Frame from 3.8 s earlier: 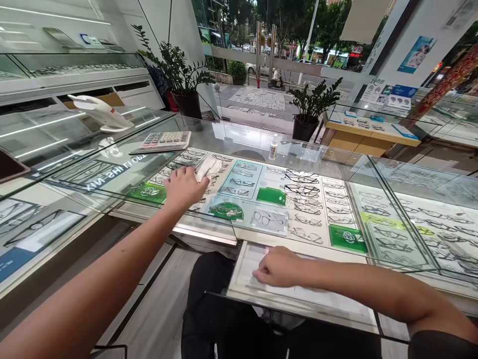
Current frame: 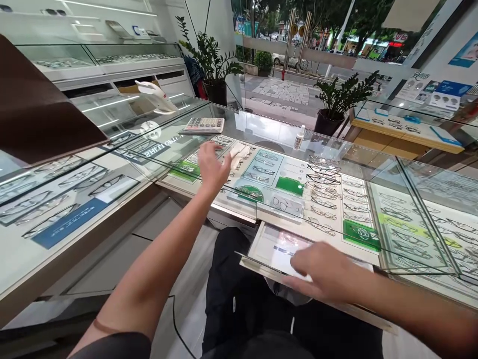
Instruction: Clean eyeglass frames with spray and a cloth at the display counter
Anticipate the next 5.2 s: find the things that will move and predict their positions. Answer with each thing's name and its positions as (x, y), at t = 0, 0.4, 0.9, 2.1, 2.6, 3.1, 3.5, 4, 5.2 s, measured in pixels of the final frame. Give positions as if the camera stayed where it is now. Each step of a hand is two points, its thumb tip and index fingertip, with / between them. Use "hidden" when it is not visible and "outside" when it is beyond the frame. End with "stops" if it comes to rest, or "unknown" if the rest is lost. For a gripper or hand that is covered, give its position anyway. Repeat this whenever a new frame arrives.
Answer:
white drawer with blue-striped leaflet: (310, 267) (304, 253) (303, 246) (308, 247) stops
white drawer with portrait leaflet: (205, 202) (205, 202) (205, 204) (198, 213) (194, 214) (185, 226) stops
left hand: (227, 157)/(222, 152) (224, 220)/(219, 222) (238, 215)/(235, 219) (227, 238)/(225, 238) (222, 247)/(223, 243) (203, 279)/(200, 278) (179, 232)/(173, 233) (243, 190)/(241, 187) (254, 180)/(253, 182)
right hand: (285, 273)/(303, 279) (327, 266)/(346, 239) (326, 244)/(348, 221) unknown

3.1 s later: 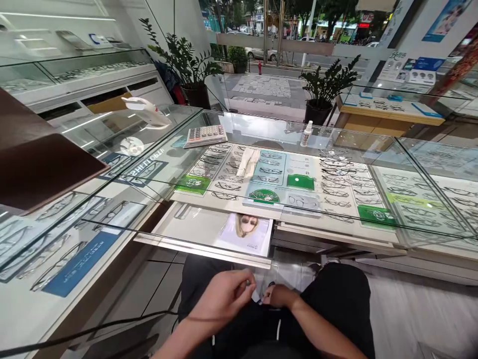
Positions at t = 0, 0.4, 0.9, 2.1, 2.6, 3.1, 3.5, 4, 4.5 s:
thin metal eyeglass frames with tag: (266, 179) (266, 179) (266, 179) (267, 180) (267, 179) (256, 195) (241, 234) (287, 171) (290, 166)
left hand: (246, 287)/(242, 287) (211, 246)/(207, 249) (261, 193)/(257, 190) (265, 181)/(264, 183) (267, 181)/(264, 183) (254, 195)/(253, 198) (239, 234)/(235, 240) (290, 175)/(282, 175) (291, 166)/(285, 168)
right hand: (260, 300)/(262, 294) (326, 269)/(327, 277) (376, 199)/(380, 193) (380, 209)/(382, 199) (379, 210)/(380, 199) (378, 209)/(378, 199) (374, 204)/(377, 198) (373, 200)/(376, 194) (373, 200)/(376, 195)

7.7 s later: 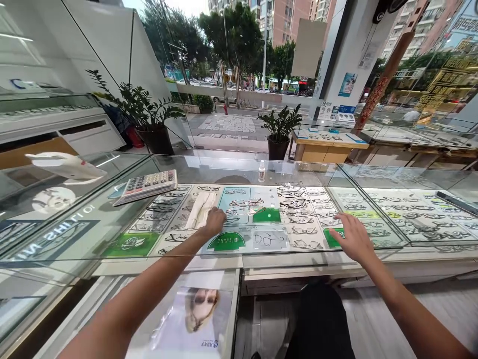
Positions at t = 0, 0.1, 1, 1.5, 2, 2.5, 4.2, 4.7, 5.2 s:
thin dark eyeglass frames with tag: (230, 215) (229, 218) (237, 222) (250, 186) (250, 193) stops
left hand: (233, 223)/(228, 223) (230, 227)/(227, 227) (229, 231)/(227, 233) (247, 190)/(246, 191) (248, 194)/(248, 195) (247, 253)/(238, 260) (238, 217)/(235, 214) (217, 276)/(213, 267) (213, 271)/(212, 239)

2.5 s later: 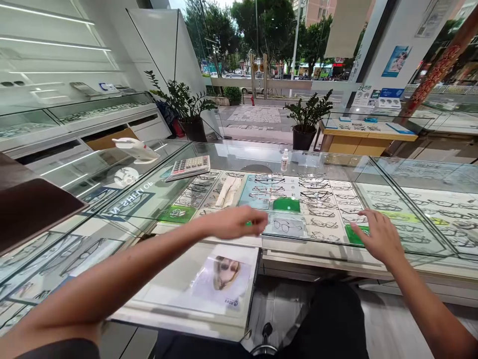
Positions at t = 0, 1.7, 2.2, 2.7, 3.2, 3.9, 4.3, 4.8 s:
white drawer with portrait leaflet: (190, 282) (190, 282) (190, 282) (190, 282) (190, 282) (190, 282) (190, 282) (192, 266)
left hand: (265, 229)/(257, 234) (259, 202)/(256, 199) (239, 248)/(236, 241) (236, 238)/(237, 214) (280, 179)/(264, 172) (285, 185)/(275, 175) (201, 349)/(229, 257) (215, 281)/(166, 247)

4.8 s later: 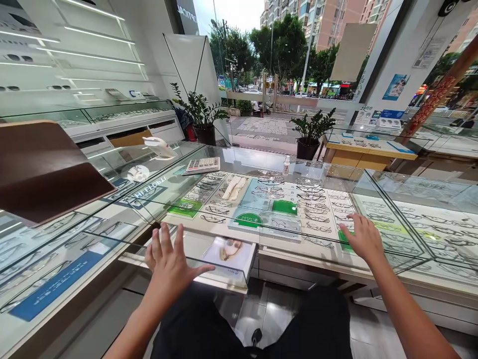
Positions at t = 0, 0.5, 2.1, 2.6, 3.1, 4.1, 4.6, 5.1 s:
white drawer with portrait leaflet: (194, 254) (201, 239) (210, 224) stops
round thin-rimmed eyeglass frames: (312, 198) (312, 198) (312, 198) (312, 198) (312, 198) (314, 198) (301, 158) (296, 162)
left hand: (216, 260)/(179, 225) (227, 232)/(195, 231) unknown
right hand: (342, 223)/(347, 218) (342, 223)/(347, 217) (337, 226)/(344, 208) (337, 227)/(345, 209) (338, 225)/(346, 212) (339, 224)/(347, 214) (314, 173)/(315, 181) (297, 165)/(295, 172)

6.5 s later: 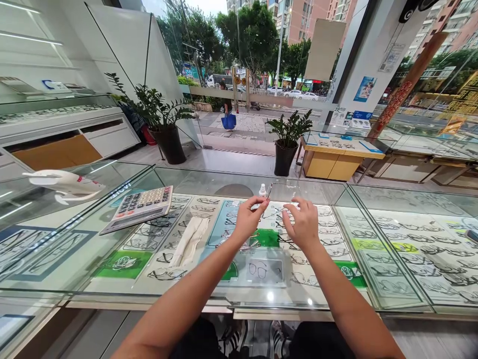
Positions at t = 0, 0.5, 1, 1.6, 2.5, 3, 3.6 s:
round thin-rimmed eyeglass frames: (282, 192) (287, 192) (305, 192) (311, 191) (286, 171) (280, 173) (279, 174)
small white spray bottle: (262, 192) (262, 192) (262, 192) (266, 179) (258, 176) stops
left hand: (270, 201)/(269, 204) (276, 205)/(274, 208) (277, 198)/(276, 188) (270, 182)/(268, 182) (255, 155)/(259, 187) (265, 163)/(258, 188) (265, 165)/(254, 188)
right hand: (284, 211)/(283, 207) (275, 217)/(276, 203) (288, 208)/(286, 197) (297, 199)/(294, 191) (273, 194)/(267, 192) (273, 192)/(265, 193) (272, 196)/(264, 195)

